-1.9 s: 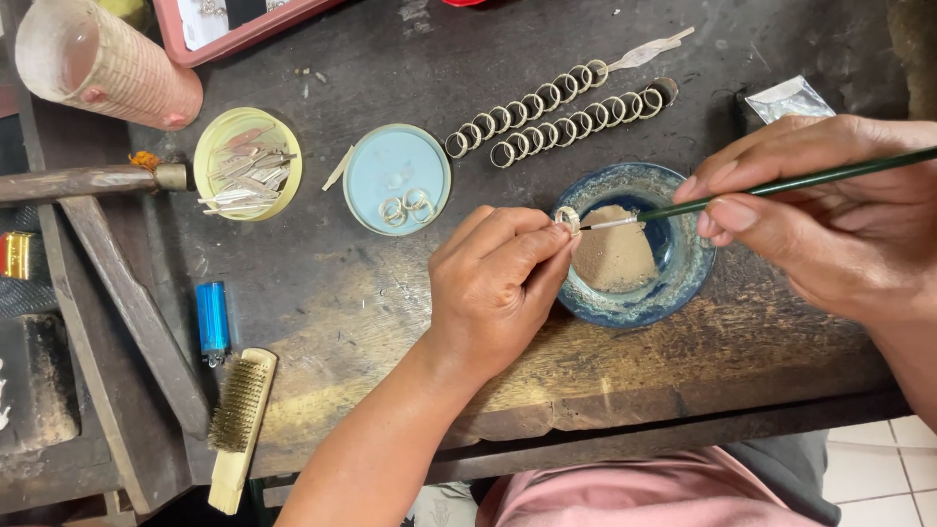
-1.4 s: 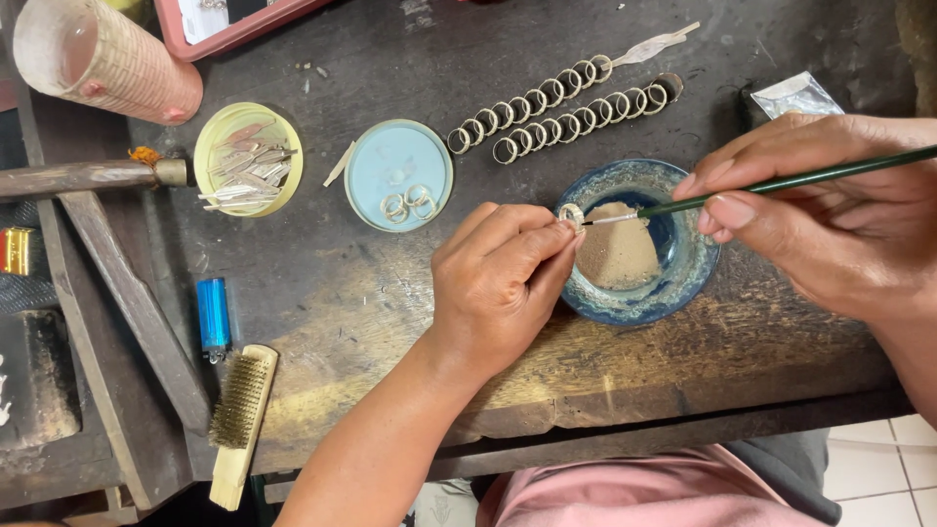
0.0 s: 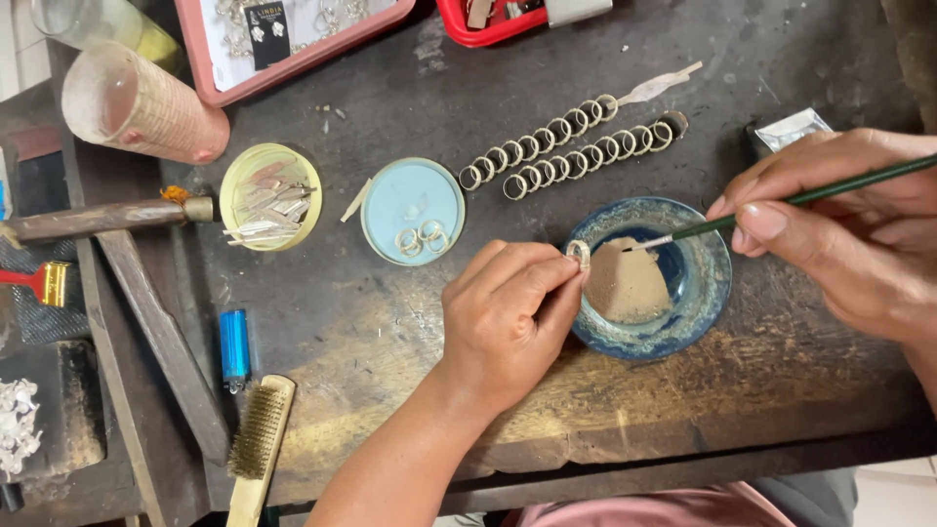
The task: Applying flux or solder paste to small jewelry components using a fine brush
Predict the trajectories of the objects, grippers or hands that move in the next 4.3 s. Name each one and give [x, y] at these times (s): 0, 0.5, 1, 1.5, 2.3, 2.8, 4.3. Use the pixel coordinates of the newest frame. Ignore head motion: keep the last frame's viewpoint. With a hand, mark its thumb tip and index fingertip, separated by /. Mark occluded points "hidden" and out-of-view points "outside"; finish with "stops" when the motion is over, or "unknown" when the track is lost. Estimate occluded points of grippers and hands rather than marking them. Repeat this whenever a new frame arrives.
small silver ring: [578, 255] [583, 252] [584, 253] [590, 259] [594, 263] stops
fine green-handled paintbrush: [783, 202] [768, 211] [772, 217] [797, 171] [765, 162] [763, 169] [763, 290]
left hand: [581, 263]/[574, 270] [572, 259]/[574, 250] [577, 260]/[578, 259] [579, 265]/[584, 257] [588, 266]/[586, 272] [587, 268]/[585, 275] [592, 276]/[589, 281]
right hand: [747, 215]/[746, 201] [744, 217]/[732, 219] [746, 220]/[734, 224] [754, 184]/[748, 199] [700, 177]/[711, 184] [701, 184]/[711, 191] [713, 292]/[707, 267]

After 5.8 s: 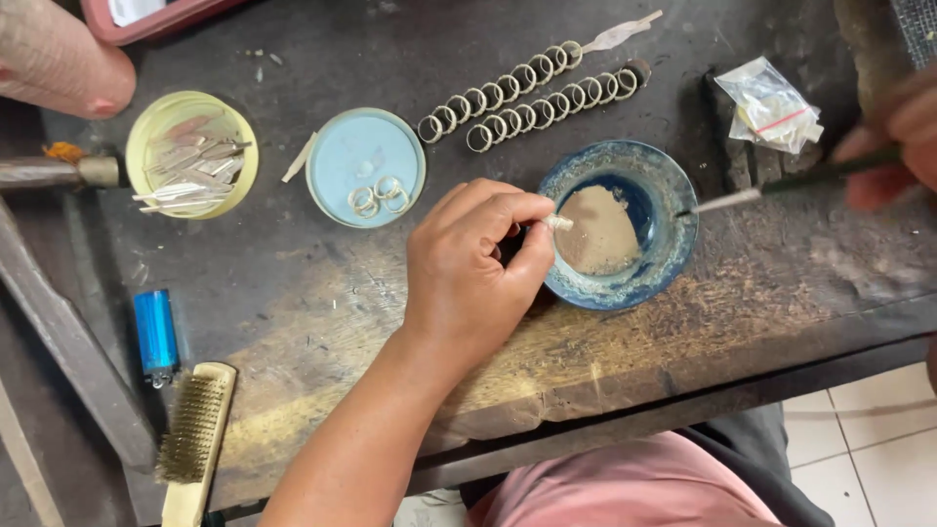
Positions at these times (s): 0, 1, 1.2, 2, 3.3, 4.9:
small silver ring: [558, 222] [569, 202] [570, 200] [567, 204] [573, 206] [559, 207]
fine green-handled paintbrush: [834, 170] [741, 83] [740, 84] [740, 85] [736, 203] [828, 263]
left hand: [536, 218]/[550, 214] [550, 196]/[561, 195] [554, 197]/[565, 196] [556, 209]/[564, 201] [564, 214]/[566, 209] [550, 224]/[549, 226]
right hand: [888, 101]/[845, 162] [692, 97]/[683, 108] [692, 98]/[686, 106] [696, 95]/[688, 109] [701, 217]/[682, 191] [690, 265]/[688, 255]

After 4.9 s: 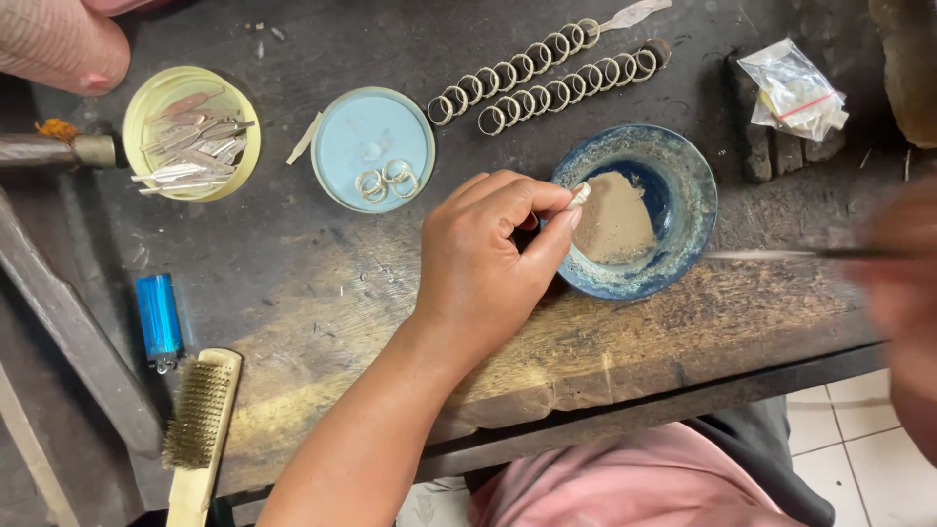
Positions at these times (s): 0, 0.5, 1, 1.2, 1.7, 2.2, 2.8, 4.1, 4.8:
small silver ring: [578, 195] [581, 202] [587, 192] stops
fine green-handled paintbrush: [857, 253] [798, 222] [786, 69] [770, 75] [760, 83] [769, 75] [779, 73] [787, 195] [773, 196]
left hand: [568, 212]/[568, 215] [572, 214]/[573, 214] [578, 206]/[585, 199] [586, 201]/[588, 196] [591, 198]/[591, 198] [586, 208]/[588, 199] stops
right hand: [711, 255]/[708, 245] [746, 213]/[735, 222] [735, 86]/[726, 89] [716, 87]/[713, 98] [708, 97]/[710, 103] [708, 92]/[714, 101] [719, 92]/[721, 104] [734, 198]/[727, 176] [718, 200]/[705, 176]

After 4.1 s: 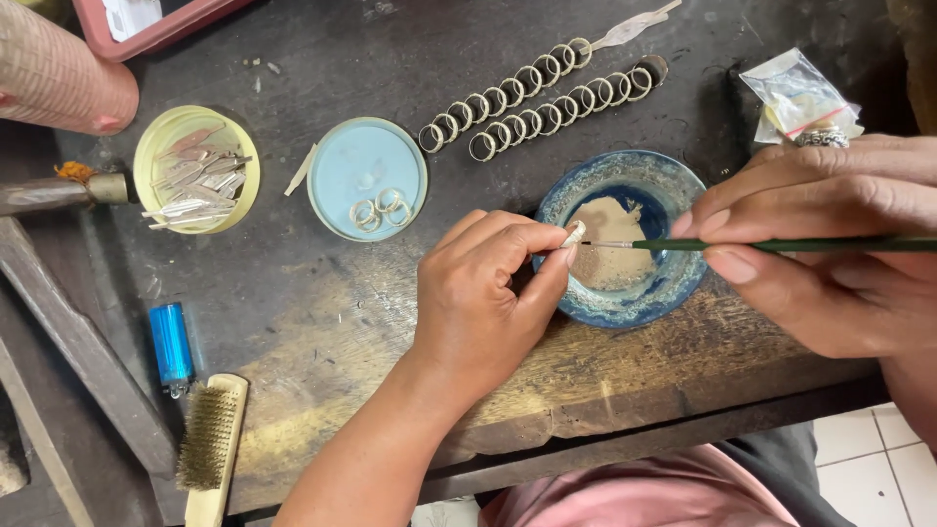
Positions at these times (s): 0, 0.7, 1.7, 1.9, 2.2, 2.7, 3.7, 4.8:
fine green-handled paintbrush: [769, 244] [754, 245] [751, 264] [761, 253] [784, 112] [773, 117] [723, 298] [719, 301]
left hand: [567, 240]/[568, 239] [566, 240]/[566, 239] [567, 242]/[564, 241] [567, 240]/[567, 240] [560, 239]/[572, 227] [576, 234]/[572, 245] [564, 258]/[557, 272] [563, 258]/[554, 273]
right hand: [713, 245]/[706, 221] [697, 246]/[683, 220] [691, 258]/[679, 236] [705, 250]/[695, 226] [718, 124]/[721, 135] [707, 135]/[704, 146] [673, 286]/[660, 266] [676, 292]/[659, 268]

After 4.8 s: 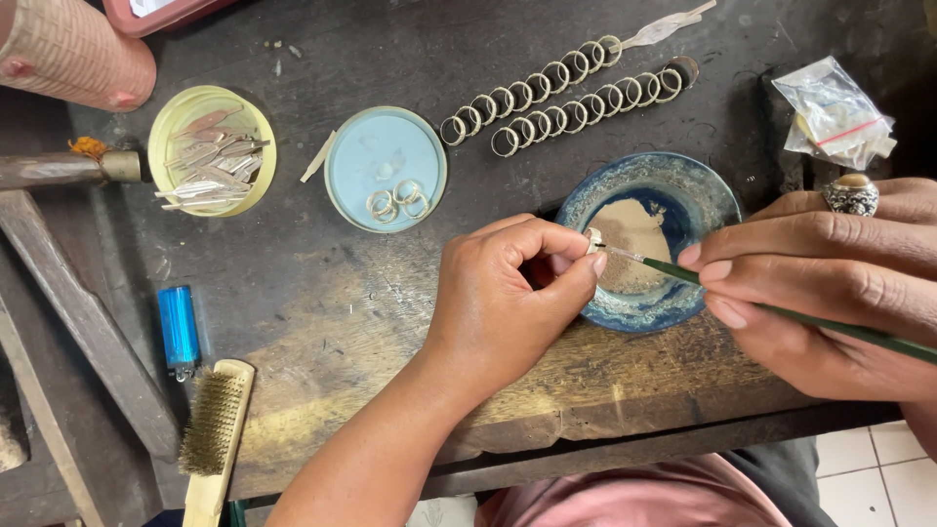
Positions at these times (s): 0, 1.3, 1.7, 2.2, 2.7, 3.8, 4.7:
small silver ring: [593, 240] [597, 240] [598, 240] [597, 242] [597, 243] [609, 247] [629, 266]
fine green-handled paintbrush: [769, 309] [771, 310] [773, 312] [775, 315] [778, 321] [790, 314] [868, 136]
left hand: [595, 258]/[585, 273] [598, 258]/[590, 270] [599, 259]/[592, 270] [599, 261]/[592, 275] [602, 264]/[593, 278] [602, 262]/[601, 267] [613, 263]/[625, 252]
right hand: [721, 298]/[705, 272] [720, 302]/[705, 276] [717, 299]/[703, 275] [715, 303]/[704, 277] [708, 314]/[704, 287] [734, 307]/[730, 277] [797, 128]/[805, 156]

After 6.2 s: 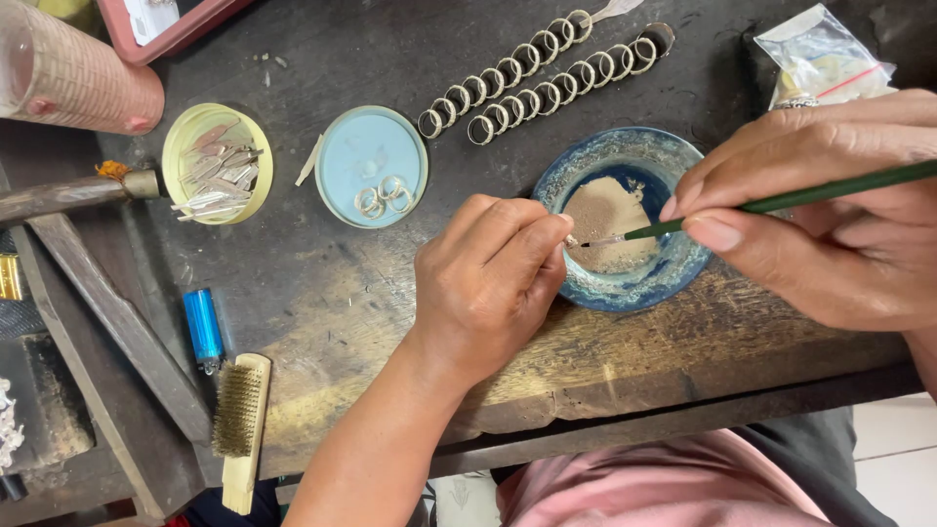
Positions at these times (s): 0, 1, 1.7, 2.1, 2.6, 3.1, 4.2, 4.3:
fine green-handled paintbrush: [761, 205] [750, 212] [752, 219] [788, 161] [829, 135] [818, 145] [855, 74] [844, 62]
left hand: [545, 222]/[563, 225] [548, 228]/[565, 228] [550, 228]/[565, 230] [552, 226]/[564, 217] [563, 234]/[569, 229] [565, 230]/[568, 215] [572, 240]/[564, 231] [572, 243]/[558, 234]
right hand: [687, 215]/[683, 198] [670, 222]/[661, 203] [681, 226]/[674, 208] [711, 170]/[717, 162] [711, 135]/[720, 164] [719, 144]/[725, 166] [715, 95]/[729, 118] [714, 85]/[735, 111]

